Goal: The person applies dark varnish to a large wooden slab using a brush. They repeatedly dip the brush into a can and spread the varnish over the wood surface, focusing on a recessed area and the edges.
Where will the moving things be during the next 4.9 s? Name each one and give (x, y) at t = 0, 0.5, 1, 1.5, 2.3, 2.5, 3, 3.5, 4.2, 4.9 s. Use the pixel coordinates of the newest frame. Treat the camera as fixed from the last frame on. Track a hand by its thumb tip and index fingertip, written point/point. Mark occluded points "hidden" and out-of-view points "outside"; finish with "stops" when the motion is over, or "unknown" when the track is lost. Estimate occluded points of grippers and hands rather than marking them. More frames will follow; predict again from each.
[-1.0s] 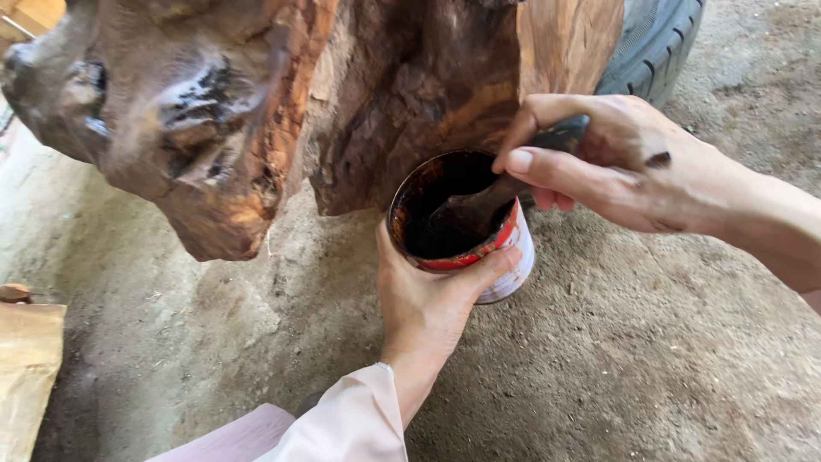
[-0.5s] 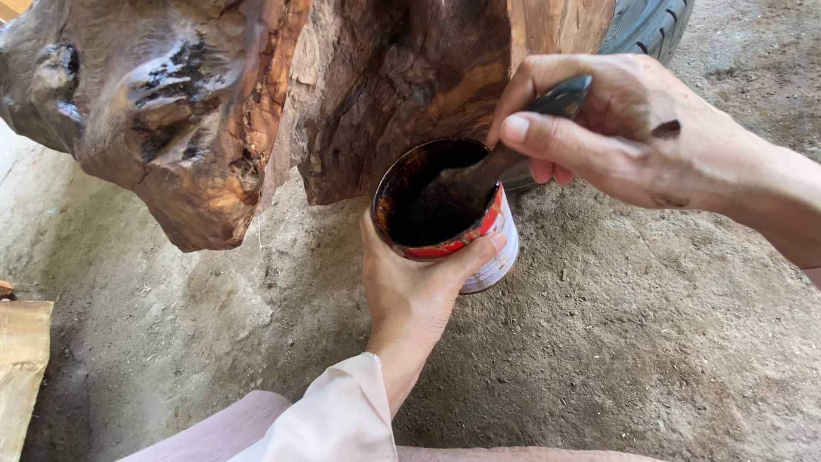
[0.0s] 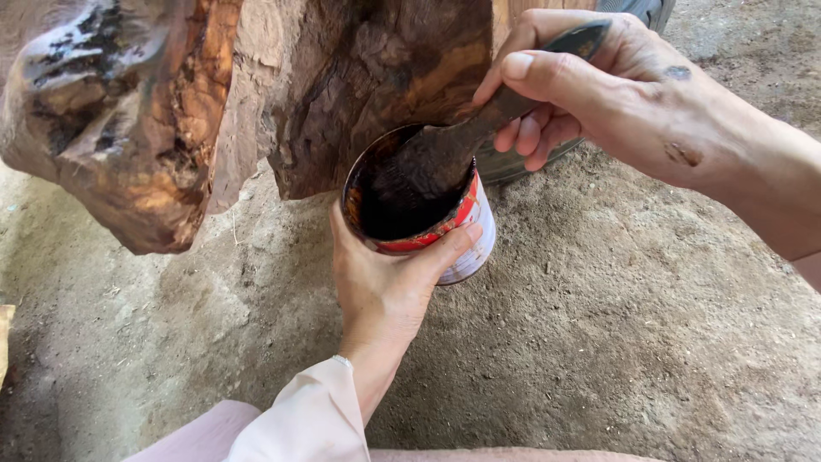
red and white varnish can: (418, 203) (393, 198) (361, 216) (346, 222) (355, 204) (361, 202) (370, 201) (365, 199) (371, 208) (364, 199)
paintbrush with dark green handle: (485, 122) (486, 106) (342, 82) (338, 48) outside (389, 42) outside (383, 31) outside (364, 45)
left hand: (475, 230)/(379, 179) (453, 225)/(356, 175) (424, 234)/(320, 187) (406, 252)/(308, 205) (422, 244)/(320, 182) (428, 241)/(326, 180) (435, 243)/(332, 181) (437, 242)/(326, 175) (437, 253)/(333, 185) (433, 241)/(325, 169)
right hand: (517, 70)/(494, 109) (549, 59)/(531, 79) (366, 69)/(364, 59) (385, 50)/(385, 32) outside (396, 28)/(401, 27) (445, 4)/(429, 19) (406, 45)/(401, 36) (436, 5)/(419, 12) outside/(411, 48)

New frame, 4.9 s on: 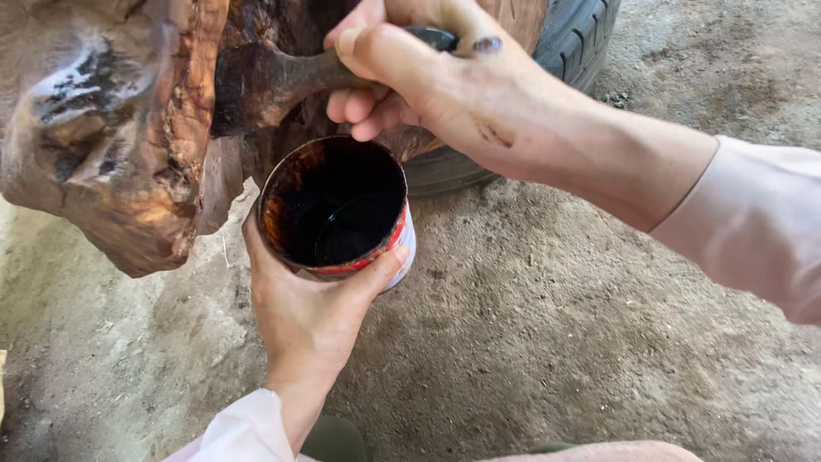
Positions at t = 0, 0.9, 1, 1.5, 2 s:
paintbrush with dark green handle: (318, 73) outside outside outside (426, 24)
left hand: (403, 247)/(297, 188) (404, 254)/(287, 183) (403, 255)/(287, 184) (418, 260)/(311, 193) (407, 269)/(298, 197)
right hand: (353, 28)/(362, 72) outside outside outside/(433, 7) outside/(478, 3)

